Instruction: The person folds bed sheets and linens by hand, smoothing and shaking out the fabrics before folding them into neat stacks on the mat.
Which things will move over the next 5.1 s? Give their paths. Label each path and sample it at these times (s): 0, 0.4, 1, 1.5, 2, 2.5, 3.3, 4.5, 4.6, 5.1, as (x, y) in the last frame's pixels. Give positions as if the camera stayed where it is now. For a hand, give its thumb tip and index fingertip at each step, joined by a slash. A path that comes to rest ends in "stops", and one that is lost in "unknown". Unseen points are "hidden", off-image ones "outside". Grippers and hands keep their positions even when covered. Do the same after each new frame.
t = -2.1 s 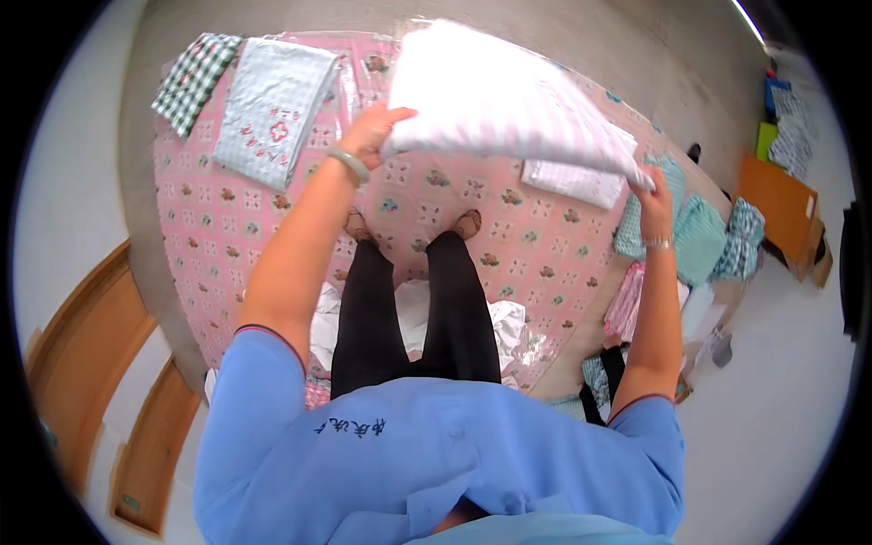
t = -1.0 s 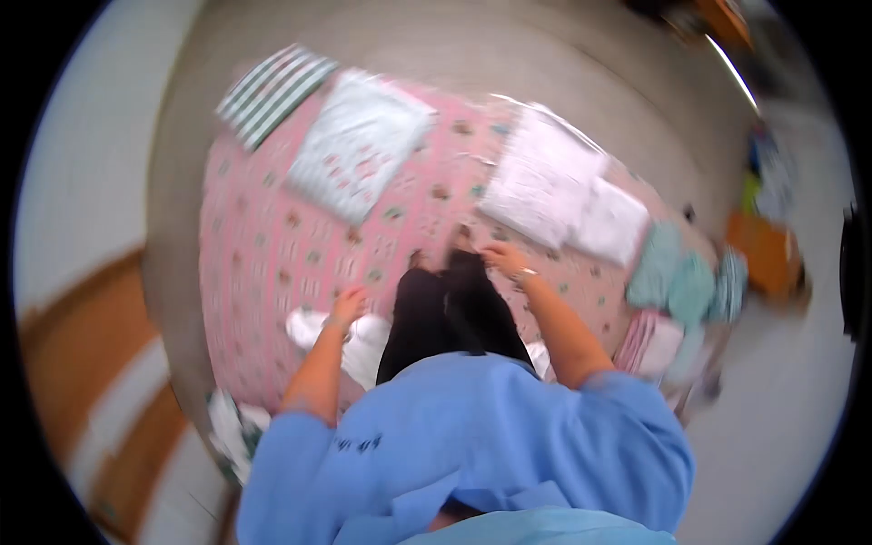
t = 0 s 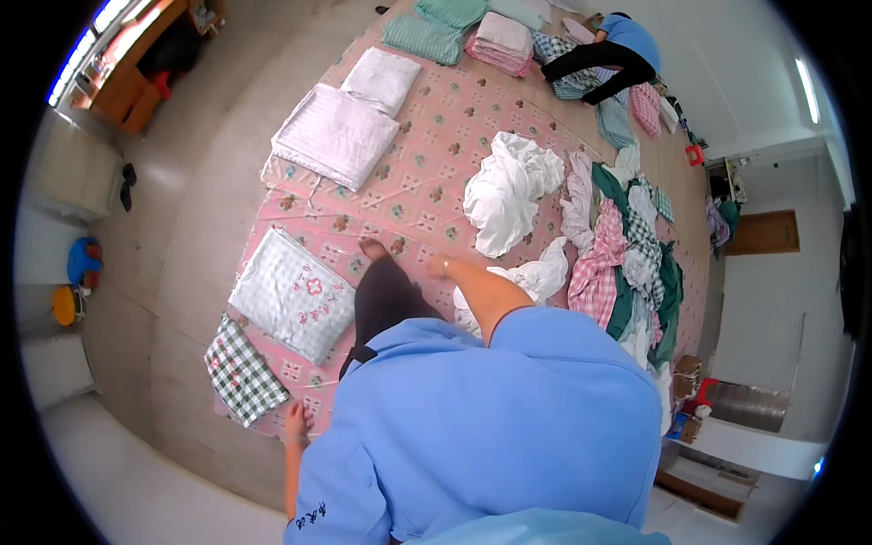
pale checked sheet with red cross logo: (294, 294) (294, 294) (294, 294) (294, 294) (294, 294) (294, 294) (295, 287) (498, 216) (510, 201) (544, 119)
left hand: (301, 401)/(302, 398) (299, 424)/(301, 422) (335, 385)/(335, 381) (349, 385)/(348, 380) (384, 404)/(386, 402) (381, 392)/(379, 388) (329, 402)/(341, 400) (465, 160)/(468, 164) (484, 143)/(485, 147) (523, 62)/(524, 65)
right hand: (422, 266)/(429, 271) (448, 296)/(447, 295) (503, 305)/(502, 305) (466, 288)/(466, 288) (405, 311)/(408, 306) (348, 308)/(357, 292) (303, 311)/(303, 310) (575, 214)/(566, 214) (583, 204)/(575, 205) (600, 136)/(593, 136)

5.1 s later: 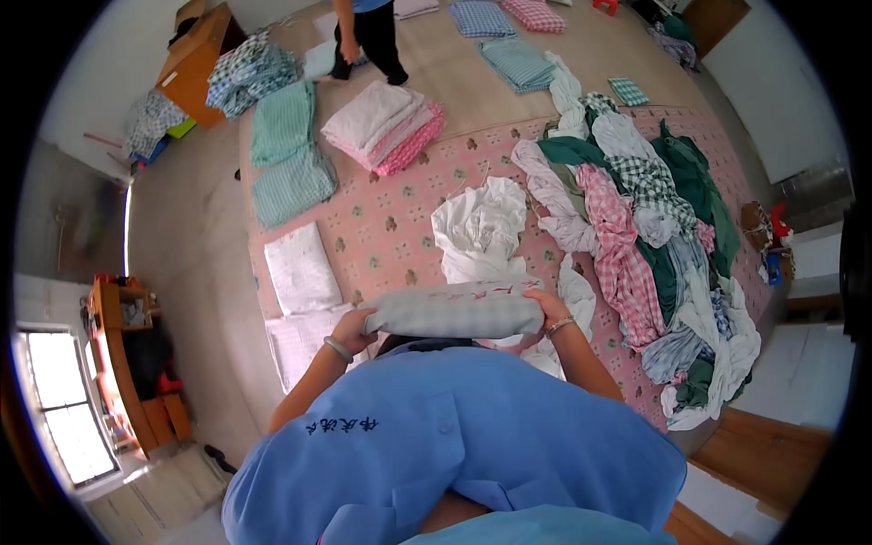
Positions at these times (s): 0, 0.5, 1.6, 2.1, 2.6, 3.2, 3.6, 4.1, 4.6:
pale checked sheet with red cross logo: (452, 311) (447, 147) (479, 2) outside (482, 16) stops
left hand: (372, 306)/(376, 307) (383, 117)/(385, 120) outside outside outside outside/(452, 4) (460, 64)/(458, 70) (540, 129)/(542, 129) (461, 152)/(461, 155)
right hand: (526, 290)/(517, 291) (517, 151)/(511, 153) (518, 5)/(514, 9) outside (544, 7)/(547, 11) outside (480, 15)/(480, 19) outside outside

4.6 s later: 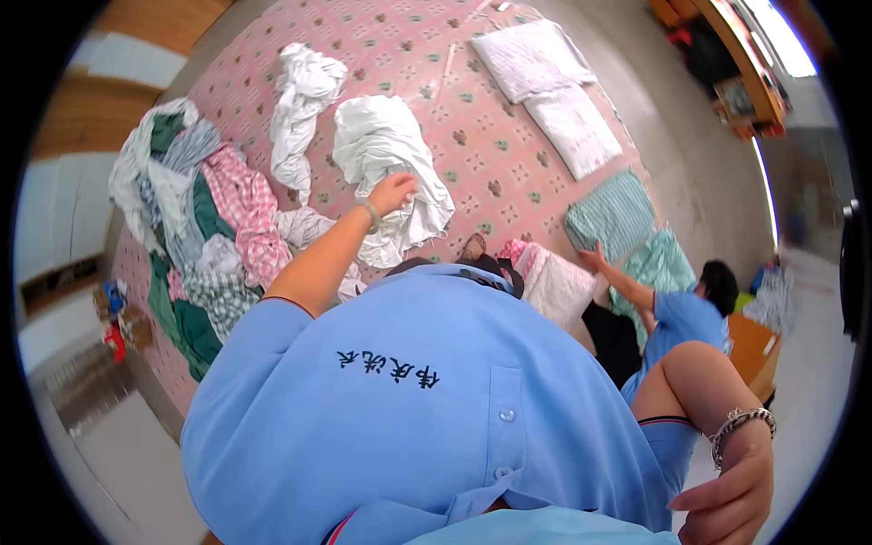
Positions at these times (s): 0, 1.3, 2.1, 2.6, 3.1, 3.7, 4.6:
left hand: (413, 188)/(414, 191) (334, 50)/(338, 56) (315, 71)/(321, 77) (281, 119)/(289, 123) (258, 82)/(266, 85) (275, 99)/(283, 102) (250, 144)/(260, 145)

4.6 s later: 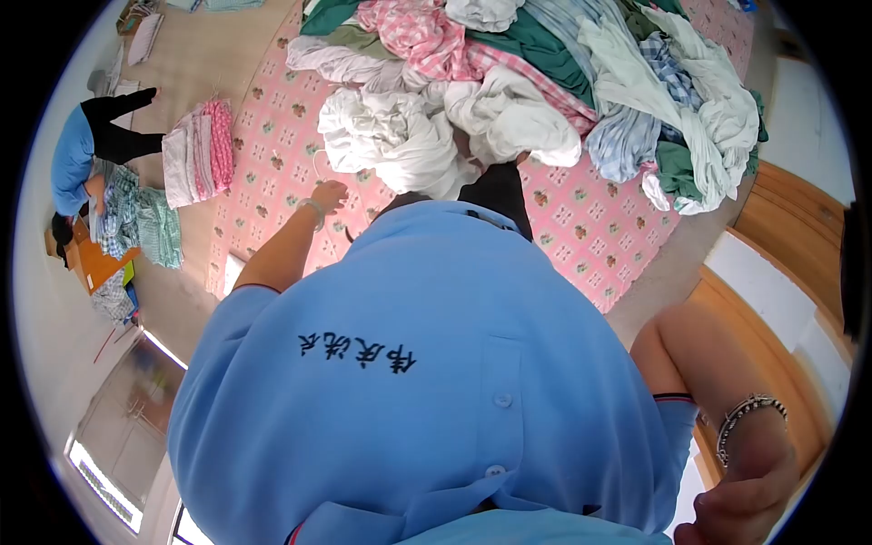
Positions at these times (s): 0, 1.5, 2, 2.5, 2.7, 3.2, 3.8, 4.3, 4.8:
light blue checked sheet: (621, 140) (620, 138) (619, 127) (598, 171) (565, 182) (365, 225) (483, 351) (491, 392) (356, 384)
left hand: (348, 187)/(347, 187) (491, 131)/(488, 137) (531, 128)/(526, 137) (621, 163)/(590, 148) (552, 193)/(536, 195) (318, 338)/(325, 306) (457, 438)/(472, 421) (439, 383)/(449, 380) (319, 449)/(310, 449)
right hand: (693, 538)/(700, 532) (629, 122)/(643, 130) (616, 113)/(611, 126) (620, 228)/(626, 223) (541, 271)/(556, 259) (418, 339)/(422, 306) (495, 429)/(494, 423) (497, 477)/(513, 472) (320, 435)/(314, 426)

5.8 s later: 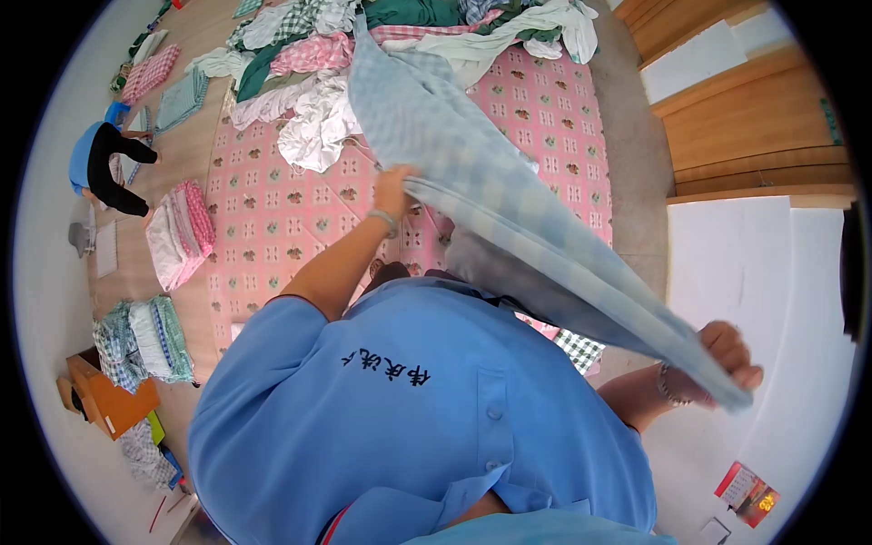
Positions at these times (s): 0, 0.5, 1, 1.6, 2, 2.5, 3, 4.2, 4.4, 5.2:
light blue checked sheet: (484, 184) (411, 223) (452, 241) (416, 251) (354, 265) (326, 281) (329, 297) (382, 287) (403, 292) (408, 323)
left hand: (413, 187)/(412, 178) (288, 398)/(284, 392) (280, 345)/(277, 341) (393, 321)/(400, 307) (327, 312)/(328, 304) (367, 323)/(362, 310) (364, 313)/(364, 301) (321, 270)/(324, 259) (305, 287)/(307, 275) (288, 328)/(292, 322)
right hand: (723, 347)/(709, 340) (497, 260)/(497, 260) (663, 193)/(662, 187) (410, 312)/(397, 290) (409, 319)/(398, 311) (374, 322)/(355, 296) (396, 338)/(392, 334) (405, 339)/(395, 305) (490, 404)/(492, 362) (588, 498)/(597, 491)

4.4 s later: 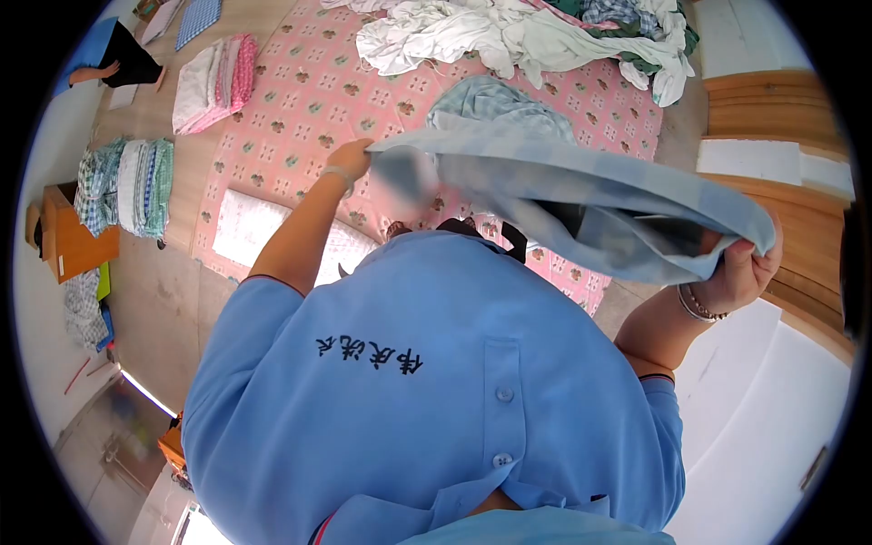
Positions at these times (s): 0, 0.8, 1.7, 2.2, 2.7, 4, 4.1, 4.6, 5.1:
light blue checked sheet: (545, 177) (518, 215) (516, 155) (525, 148) (525, 153) (522, 169) (517, 170) (527, 172) (529, 185)
left hand: (371, 153)/(376, 144) (309, 199)/(315, 195) (495, 159)/(505, 152) (492, 169)/(501, 169) (496, 189)/(504, 179) (465, 194)/(477, 182) (440, 179)/(455, 165) (339, 150)/(342, 141) (301, 185)/(310, 181)
right hand: (738, 241)/(732, 218) (772, 340)/(785, 321) (510, 151)/(506, 140) (509, 175)/(517, 152) (515, 180)/(529, 165) (517, 202)/(512, 190) (523, 202)/(518, 191) (690, 200)/(696, 185) (750, 207)/(751, 194)

